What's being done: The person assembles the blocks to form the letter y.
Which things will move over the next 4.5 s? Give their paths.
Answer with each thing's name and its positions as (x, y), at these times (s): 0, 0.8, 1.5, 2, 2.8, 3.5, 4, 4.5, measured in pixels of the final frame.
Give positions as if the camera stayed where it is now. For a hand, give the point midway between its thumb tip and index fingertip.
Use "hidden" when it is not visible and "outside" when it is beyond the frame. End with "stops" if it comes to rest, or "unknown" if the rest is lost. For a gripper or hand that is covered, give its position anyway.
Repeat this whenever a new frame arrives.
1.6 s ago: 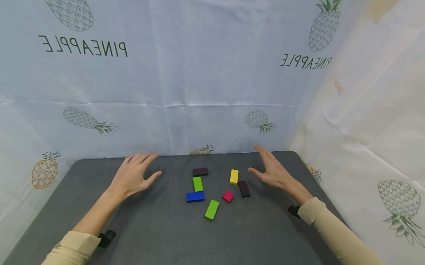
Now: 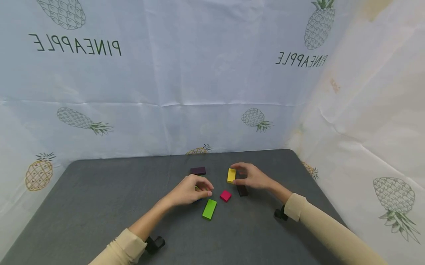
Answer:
left hand: (211, 195) (223, 197) stops
right hand: (232, 176) (231, 176) (232, 177) (233, 177) (231, 185) stops

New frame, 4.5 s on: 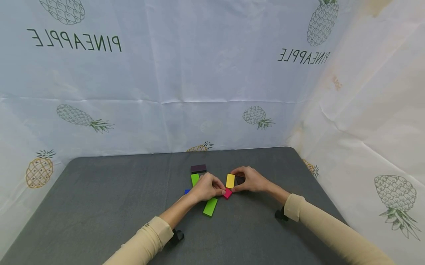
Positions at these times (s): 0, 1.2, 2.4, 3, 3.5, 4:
dark purple rectangular block: (240, 180) (240, 180) (242, 185) (242, 177) (236, 167) (233, 168)
right hand: (231, 184) (242, 184) (243, 186) (242, 178) (236, 168) (234, 168)

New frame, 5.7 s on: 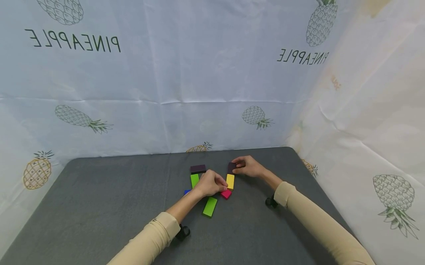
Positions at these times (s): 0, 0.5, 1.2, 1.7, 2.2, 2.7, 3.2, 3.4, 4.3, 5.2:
dark purple rectangular block: (198, 169) (198, 169) (198, 169) (198, 169) (198, 169) (198, 169) (199, 169) (199, 169) (201, 168) (211, 179)
left hand: (227, 190) (227, 191) (227, 191) (227, 191) (222, 184) (205, 173) (197, 170) (197, 170) (202, 170) (214, 181)
right hand: (232, 168) (232, 168) (232, 167) (233, 166) (231, 171) (227, 184) (227, 189) stops

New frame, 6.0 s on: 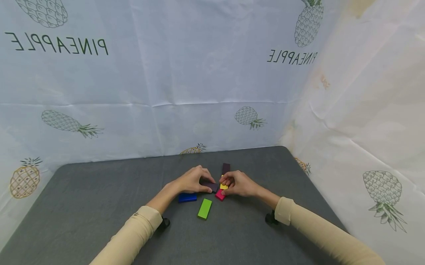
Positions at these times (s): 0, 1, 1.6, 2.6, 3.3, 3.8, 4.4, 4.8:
left hand: (213, 190) (206, 184) (208, 183) (208, 184) (199, 181) (193, 182) (190, 185) (191, 184)

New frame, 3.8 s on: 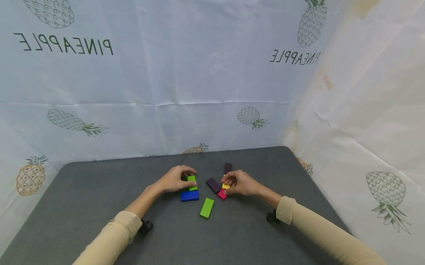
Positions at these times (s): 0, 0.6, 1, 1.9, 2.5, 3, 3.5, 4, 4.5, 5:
green rectangular block: (192, 183) (192, 183) (192, 182) (197, 176) (201, 173) stops
left hand: (196, 181) (192, 184) (193, 183) (197, 178) (202, 174) stops

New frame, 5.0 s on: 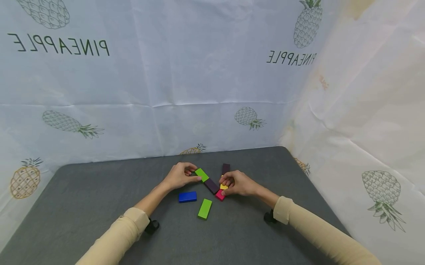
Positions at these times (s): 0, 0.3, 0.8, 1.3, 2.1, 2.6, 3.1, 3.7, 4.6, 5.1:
green rectangular block: (205, 209) (205, 209) (205, 209) (205, 209) (210, 210) (213, 208) stops
left hand: (198, 175) (198, 180) (203, 202) (203, 211) (208, 214) (212, 211) (214, 210) (213, 208) (211, 208) (198, 203)

